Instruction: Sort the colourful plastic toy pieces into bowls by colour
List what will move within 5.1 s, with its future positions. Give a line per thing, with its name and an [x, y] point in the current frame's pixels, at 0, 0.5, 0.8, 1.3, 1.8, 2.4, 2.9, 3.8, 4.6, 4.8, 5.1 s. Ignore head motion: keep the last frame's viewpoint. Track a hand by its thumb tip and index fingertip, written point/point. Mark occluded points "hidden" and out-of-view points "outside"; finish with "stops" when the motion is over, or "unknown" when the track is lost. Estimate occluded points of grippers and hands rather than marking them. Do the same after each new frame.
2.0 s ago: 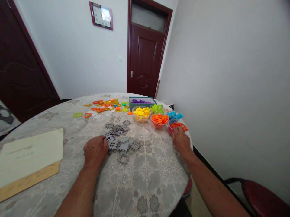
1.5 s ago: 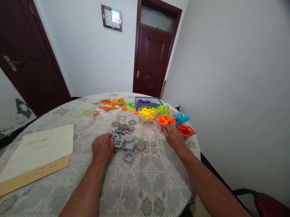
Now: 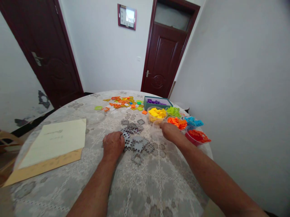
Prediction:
clear plastic bowl for red pieces: [196, 138] [196, 136] [196, 136] [194, 143] [133, 140] [130, 127] [142, 115] [211, 143] [209, 149] stops
left hand: [122, 136]/[122, 135] [122, 136]/[122, 134] [122, 135]/[121, 133] [121, 135]/[121, 134] [107, 131]/[113, 131] [112, 131]/[116, 131] [130, 138]/[129, 132] [120, 138]/[122, 132] [137, 147]/[135, 144] [133, 145]/[131, 142] [134, 143]/[133, 137]
right hand: [164, 129]/[161, 128] [190, 139]/[190, 136] [194, 141]/[194, 141] [201, 152]/[199, 153] [145, 144]/[144, 146] [141, 131]/[141, 131] [153, 125]/[153, 124] [214, 154]/[210, 151] [184, 135]/[180, 132] [178, 132]/[177, 130] [178, 131]/[179, 130]

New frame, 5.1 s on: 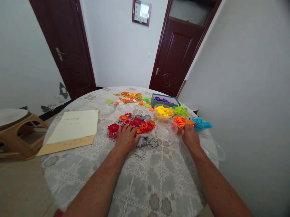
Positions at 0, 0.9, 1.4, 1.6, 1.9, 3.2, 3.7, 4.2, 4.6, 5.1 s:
clear plastic bowl for orange pieces: [182, 125] [189, 115] [133, 120] [126, 126] [133, 123] [185, 121] [184, 122] stops
left hand: [140, 135]/[139, 130] [137, 130]/[137, 127] [99, 120]/[109, 118] [102, 119]/[112, 121] [120, 123]/[123, 125] [140, 133]/[140, 125] [138, 130]/[137, 122] [137, 130]/[136, 126] stops
right hand: [183, 130]/[184, 130] [192, 122]/[194, 123] [143, 124]/[145, 126] [138, 125]/[139, 127] [143, 127]/[143, 128] [189, 127]/[190, 127] [185, 128]/[185, 128] [163, 133]/[166, 128] [168, 133]/[168, 132] [184, 128]/[182, 125]

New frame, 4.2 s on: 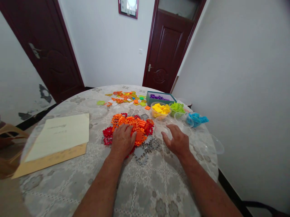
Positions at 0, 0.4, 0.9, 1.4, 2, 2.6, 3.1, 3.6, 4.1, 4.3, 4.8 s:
clear plastic bowl for blue pieces: [195, 121] [195, 121] [195, 121] [196, 119] [195, 120] [203, 114] [168, 111] [123, 126] [132, 118] [145, 109] [201, 105]
left hand: [135, 133]/[134, 128] [136, 133]/[134, 129] [136, 133]/[133, 129] [135, 133]/[132, 128] [134, 133]/[131, 129] [133, 133]/[131, 129] [120, 131]/[120, 128] [107, 126]/[113, 128] [117, 126]/[119, 123] [120, 127]/[117, 120] [131, 131]/[128, 125]
right hand: [164, 134]/[166, 128] [168, 133]/[167, 132] [184, 127]/[182, 124] [205, 124]/[201, 122] [201, 125]/[200, 123] [208, 120]/[209, 119] [180, 121]/[180, 120] [138, 128]/[136, 129] [143, 125]/[141, 126] [154, 119]/[153, 120] [212, 113]/[211, 111]

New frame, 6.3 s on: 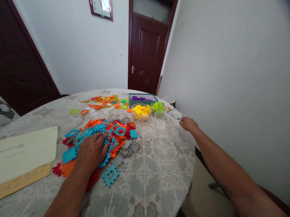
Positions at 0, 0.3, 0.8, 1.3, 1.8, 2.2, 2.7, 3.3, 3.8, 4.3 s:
clear plastic bowl for yellow pieces: [141, 112] [141, 112] [141, 112] [141, 112] [140, 112] [139, 113] [103, 113] [96, 132] [111, 112] [138, 94]
left hand: [108, 142]/[107, 136] [108, 142]/[107, 135] [108, 142]/[107, 136] [108, 143]/[107, 136] [106, 144]/[106, 138] [103, 142]/[104, 138] [63, 138]/[69, 133] [71, 140]/[80, 137] [92, 137]/[89, 131] [92, 140]/[92, 135]
right hand: [181, 122]/[182, 122] [184, 123]/[184, 121] [186, 128]/[186, 122] [168, 115]/[167, 114] [137, 116]/[138, 115] [136, 115]/[138, 115] [112, 113]/[114, 115] [111, 134]/[114, 134] [124, 121]/[126, 122] [147, 100]/[147, 101]

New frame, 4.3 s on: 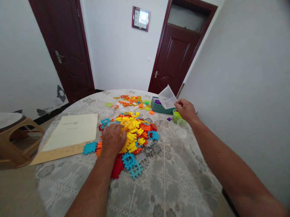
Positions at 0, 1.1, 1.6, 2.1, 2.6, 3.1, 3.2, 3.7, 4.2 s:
clear plastic bowl for yellow pieces: [167, 98] [115, 113] [105, 111] [109, 111] [117, 112] [135, 113] [149, 107] [164, 113] [164, 114]
left hand: [124, 131]/[124, 127] [101, 119]/[101, 113] [93, 121]/[93, 115] [97, 120]/[96, 116] [107, 122]/[102, 114] [123, 127]/[118, 115] [132, 129]/[125, 117] [135, 133]/[132, 129] [134, 133]/[132, 129]
right hand: [175, 104]/[175, 105] [148, 109]/[143, 103] unknown

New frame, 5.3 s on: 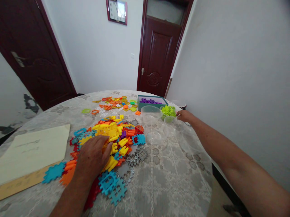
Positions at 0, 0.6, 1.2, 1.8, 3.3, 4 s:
clear plastic bowl for green pieces: [169, 113] [173, 109] [157, 103] [141, 125] [109, 135] [135, 118]
left hand: [112, 144]/[110, 140] [111, 144]/[110, 140] [120, 144]/[118, 137] [122, 142]/[120, 136] [77, 140]/[92, 130] [118, 154]/[117, 138]
right hand: [178, 118]/[176, 116] [182, 113]/[182, 112] [173, 110]/[172, 107] [161, 132]/[160, 128] [123, 142]/[121, 145] [138, 133]/[136, 136]

